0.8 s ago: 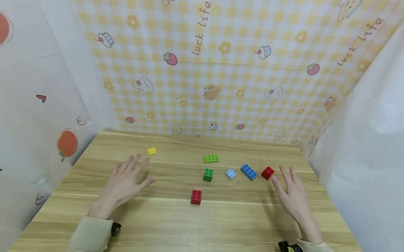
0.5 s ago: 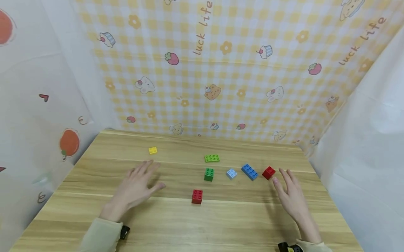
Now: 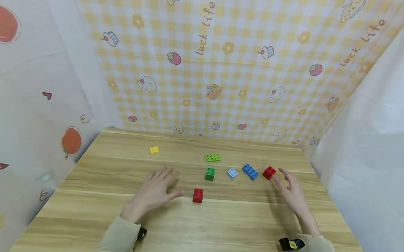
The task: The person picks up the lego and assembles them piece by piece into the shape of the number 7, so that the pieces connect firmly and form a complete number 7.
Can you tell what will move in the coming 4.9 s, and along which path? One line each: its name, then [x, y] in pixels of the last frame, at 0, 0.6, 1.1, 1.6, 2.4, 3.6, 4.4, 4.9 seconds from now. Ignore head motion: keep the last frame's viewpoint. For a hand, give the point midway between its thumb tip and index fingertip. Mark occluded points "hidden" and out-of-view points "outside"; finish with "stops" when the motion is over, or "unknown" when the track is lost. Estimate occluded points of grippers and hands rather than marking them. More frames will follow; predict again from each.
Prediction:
red square lego brick: [269, 173] [269, 173] [269, 173] [268, 172] [269, 172] [269, 170] [265, 163] [258, 162]
left hand: [177, 183] [189, 191] [193, 196] [194, 198] stops
right hand: [277, 173] [274, 170] [271, 169] [268, 170] [267, 174] [266, 171] [262, 164] [254, 163]

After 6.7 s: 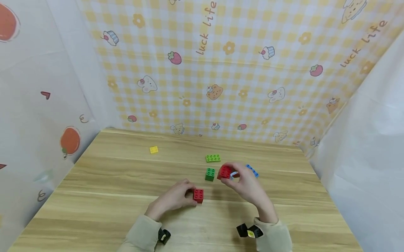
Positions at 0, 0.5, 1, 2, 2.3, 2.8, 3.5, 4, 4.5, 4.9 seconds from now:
red square lego brick: [225, 173] [216, 177] [208, 182] [201, 188] stops
right hand: [219, 176] [211, 180] [202, 186] [195, 191] stops

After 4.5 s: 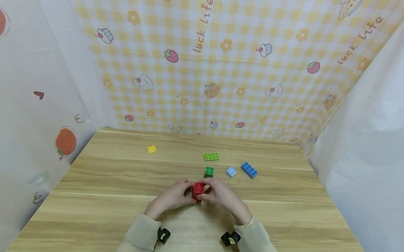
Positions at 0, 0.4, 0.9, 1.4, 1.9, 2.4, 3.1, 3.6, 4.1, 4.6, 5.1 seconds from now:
green square lego brick: [209, 172] [209, 172] [209, 172] [209, 172] [209, 172] [209, 173] [209, 173] [209, 171] [205, 174] [201, 179] [200, 182]
right hand: [193, 193] [193, 192] [200, 181] [210, 170] [206, 171] [206, 174] [207, 175] [206, 172] [202, 176] [198, 181] [197, 185]

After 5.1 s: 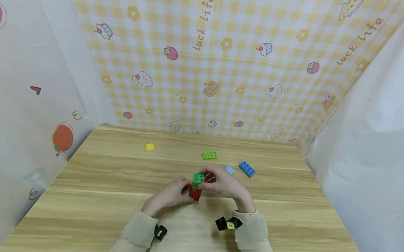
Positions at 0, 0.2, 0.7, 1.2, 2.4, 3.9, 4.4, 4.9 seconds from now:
right hand: [195, 183] [195, 184] [194, 184] [194, 184] [193, 186] [213, 170] [213, 157] [212, 151]

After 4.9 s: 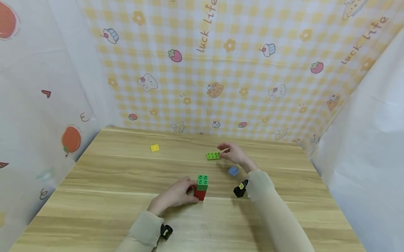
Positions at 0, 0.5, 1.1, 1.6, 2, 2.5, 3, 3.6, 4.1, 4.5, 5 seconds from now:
lime green rectangular lego plate: [213, 156] [213, 156] [213, 155] [212, 153] [208, 151] [209, 152] [210, 156] [208, 161] [202, 169] [200, 173] [198, 176]
right hand: [216, 152] [216, 153] [215, 158] [214, 156] [209, 153] [209, 155] [210, 161] [209, 167] [204, 174] [202, 178] [200, 180]

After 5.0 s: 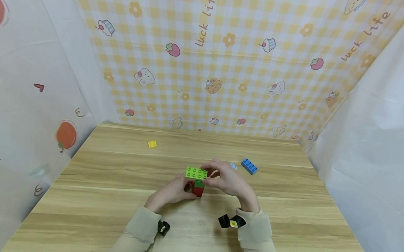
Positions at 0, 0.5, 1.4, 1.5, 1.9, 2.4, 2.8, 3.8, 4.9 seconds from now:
yellow square lego plate: [152, 144] [152, 144] [152, 144] [152, 144] [152, 144] [152, 144] [152, 144] [152, 145] [157, 152]
left hand: [196, 189] [196, 188] [195, 188] [195, 188] [196, 189] [178, 182] [157, 162] [151, 146] [156, 153]

